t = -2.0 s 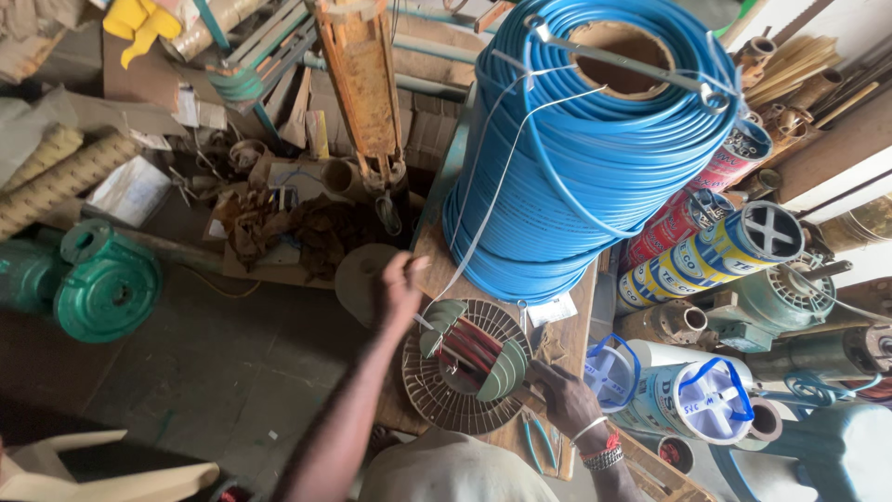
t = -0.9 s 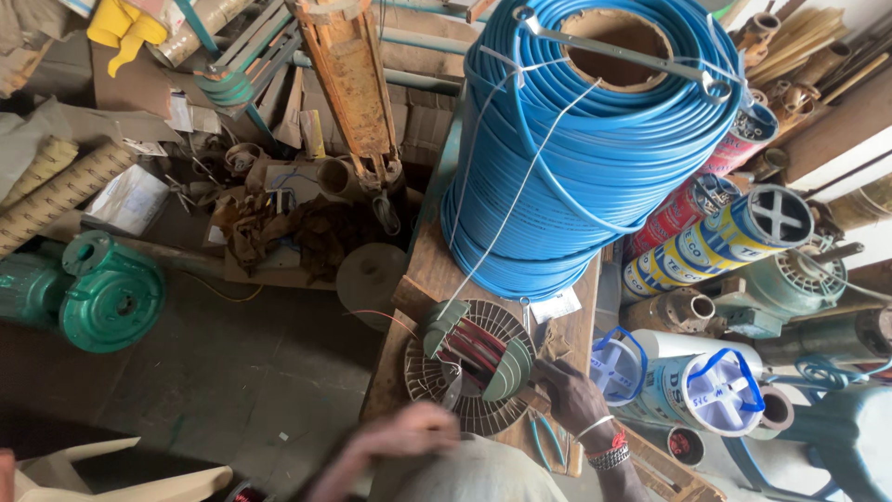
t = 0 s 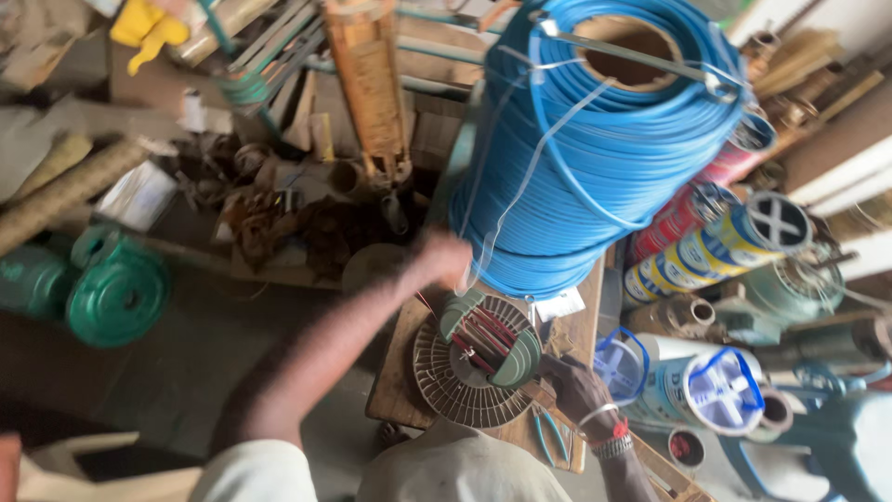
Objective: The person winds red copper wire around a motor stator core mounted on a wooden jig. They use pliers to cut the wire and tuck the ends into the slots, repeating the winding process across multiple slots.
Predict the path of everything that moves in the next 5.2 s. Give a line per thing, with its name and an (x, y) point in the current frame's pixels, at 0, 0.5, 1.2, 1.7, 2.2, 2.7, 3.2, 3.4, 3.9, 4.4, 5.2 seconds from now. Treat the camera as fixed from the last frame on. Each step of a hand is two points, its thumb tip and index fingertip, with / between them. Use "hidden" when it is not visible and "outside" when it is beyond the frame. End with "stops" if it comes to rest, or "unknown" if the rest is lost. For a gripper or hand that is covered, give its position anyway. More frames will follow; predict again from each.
wooden winding jig with green formers and red wire coils: (514, 358) (512, 362) (507, 303) (505, 287) (505, 283) (505, 282) (506, 291) stops
white tying string: (516, 199) (531, 196) (537, 178) (536, 192) stops
left hand: (462, 283)/(451, 265) (494, 290)/(481, 288) (465, 299)/(452, 303) (471, 298)/(459, 300) (476, 298)/(463, 303) (458, 291)/(457, 293) (456, 322)/(450, 318) (455, 328)/(450, 324) (455, 340)/(450, 336) (459, 337)/(457, 333) (451, 333)/(458, 318)
right hand: (551, 375)/(539, 366) (547, 372)/(541, 352) (530, 286)/(517, 278) (500, 316)/(497, 301) (472, 311)/(479, 304) (480, 311)/(483, 303) (485, 336)/(486, 327) (485, 344)/(486, 335) (485, 352)/(485, 345) (477, 352)/(481, 335) (478, 343)/(477, 330)

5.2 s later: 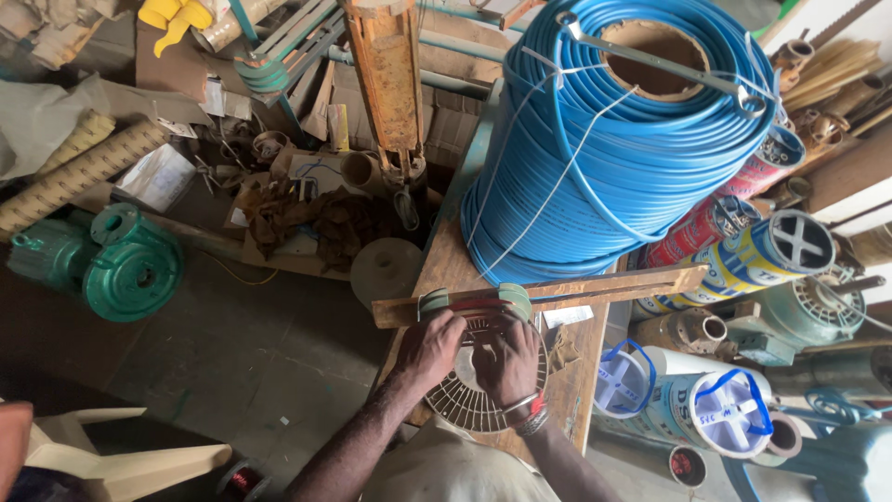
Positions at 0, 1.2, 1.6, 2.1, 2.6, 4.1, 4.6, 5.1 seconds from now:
left hand: (455, 334)/(463, 319) (478, 336)/(480, 333) (473, 340)/(472, 336) (472, 346)/(470, 340) (470, 340)/(471, 336) (472, 345)/(473, 338) (472, 341)/(471, 335) (472, 334)/(477, 323)
right hand: (481, 347)/(481, 334) (486, 346)/(481, 329) (483, 332)/(486, 323) (486, 342)/(473, 328) (480, 351)/(475, 325) (490, 341)/(491, 334) (499, 336)/(498, 328) (497, 344)/(497, 334)

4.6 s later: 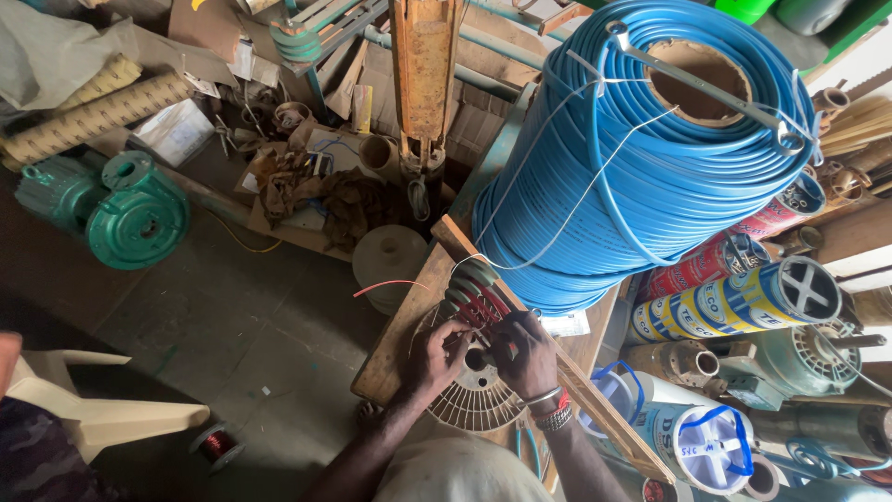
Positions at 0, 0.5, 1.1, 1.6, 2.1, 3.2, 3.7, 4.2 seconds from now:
left hand: (469, 338)/(468, 332) (469, 332)/(475, 321) (458, 324)/(462, 322) (461, 329)/(464, 318) (471, 324)/(483, 306) (472, 336)/(469, 335) stops
right hand: (496, 337)/(497, 329) (493, 344)/(495, 335) (482, 354)/(479, 337) (483, 337)/(477, 335) (493, 340)/(495, 334) (483, 336)/(484, 325) (486, 350)/(480, 321) (488, 343)/(483, 332)

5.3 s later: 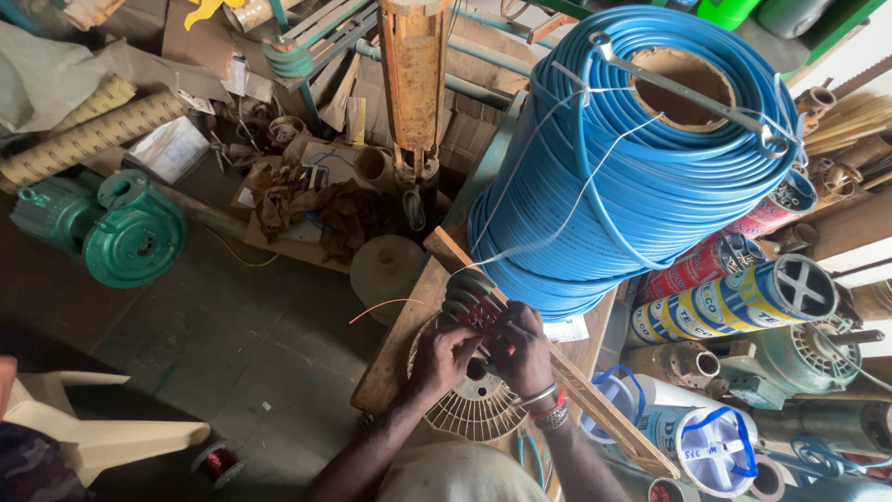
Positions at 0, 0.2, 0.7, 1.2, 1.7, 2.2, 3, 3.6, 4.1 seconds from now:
right hand: (489, 337)/(493, 326) (487, 338)/(489, 326) (477, 343)/(476, 331) (478, 347)/(472, 332) (484, 341)/(476, 330) (476, 343)/(480, 333) (480, 340)/(479, 329) (480, 341)/(481, 328) (491, 338)/(496, 329)

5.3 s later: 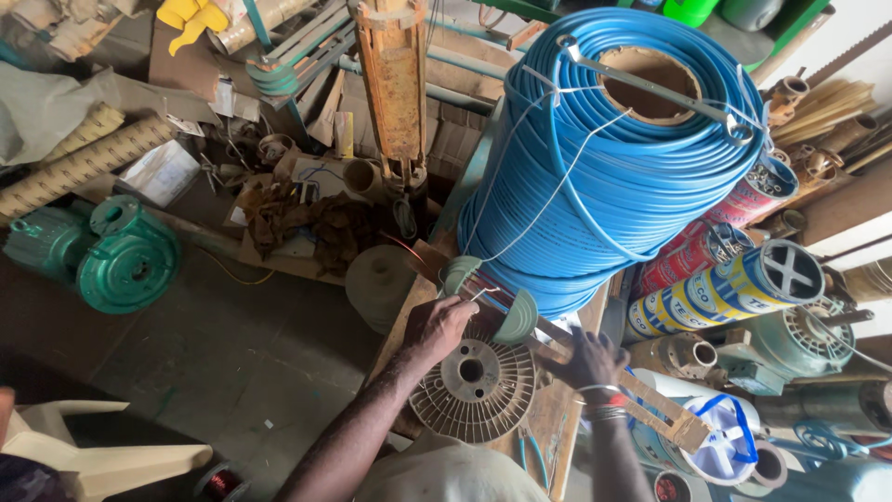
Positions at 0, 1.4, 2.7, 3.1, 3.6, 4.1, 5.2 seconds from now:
wooden winding jig with green formers and red wire coils: (519, 317) (497, 355) (498, 350) (499, 349) (498, 349) (499, 351) (498, 359)
teal-handled pliers: (531, 453) (531, 453) (497, 401) (483, 384) (463, 364) (462, 362) (527, 443)
white tying string: (549, 201) (539, 210) (538, 203) (532, 193) (532, 196) (535, 196) (542, 196)
left hand: (469, 313)/(479, 301) (448, 327)/(466, 325) (453, 326)/(456, 320) (453, 318)/(453, 311) (446, 311)/(452, 304) (442, 307)/(452, 307) (436, 338)/(438, 296)
right hand: (536, 359)/(570, 318) (506, 458)/(520, 426) (501, 444)/(491, 414) (493, 422)/(472, 374) (478, 404)/(446, 359) (472, 400)/(457, 362) (532, 476)/(528, 431)

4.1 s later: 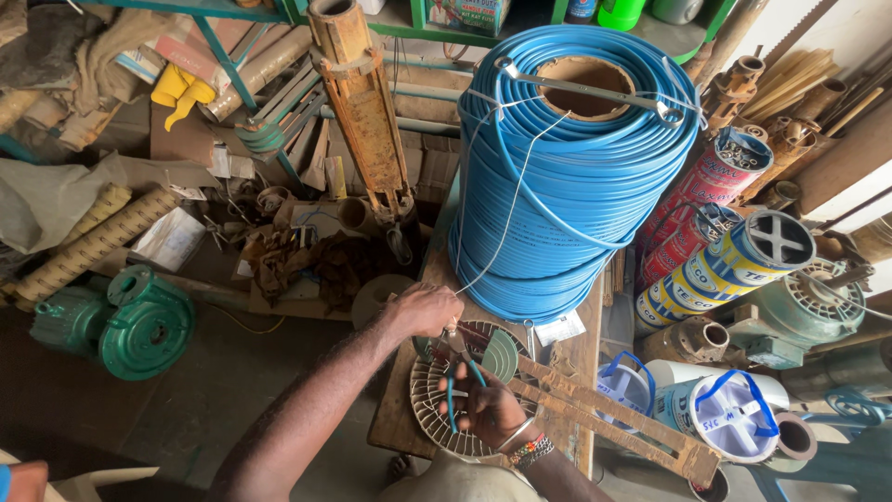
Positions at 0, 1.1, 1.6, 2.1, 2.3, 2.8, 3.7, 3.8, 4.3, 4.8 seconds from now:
wooden winding jig with green formers and red wire coils: (499, 357) (501, 366) (491, 382) (482, 394) (470, 376) (464, 375) (470, 379) (468, 383) (460, 386) (473, 385)
teal-handled pliers: (461, 371) (544, 447) (547, 451) hidden hidden hidden hidden hidden hidden hidden
white tying string: (513, 205) (518, 203) (523, 224) (524, 223) (514, 214) (516, 221) stops
left hand: (438, 322)/(449, 322) (438, 353)/(435, 314) (421, 383)/(420, 344) (421, 374)/(425, 335) (411, 356)/(406, 339) (444, 361)/(444, 362) (454, 369)/(450, 366) (453, 366)/(450, 364) (435, 363)/(431, 360) (438, 364)/(428, 369)
right hand: (476, 406)/(457, 373) (554, 480)/(543, 434) (539, 404)/(537, 390) (508, 397)/(503, 376) (487, 400)/(478, 366) (448, 406)/(461, 373) (471, 375)/(471, 368) (475, 374)/(471, 364) (453, 435)/(467, 371) (459, 425)/(473, 360)

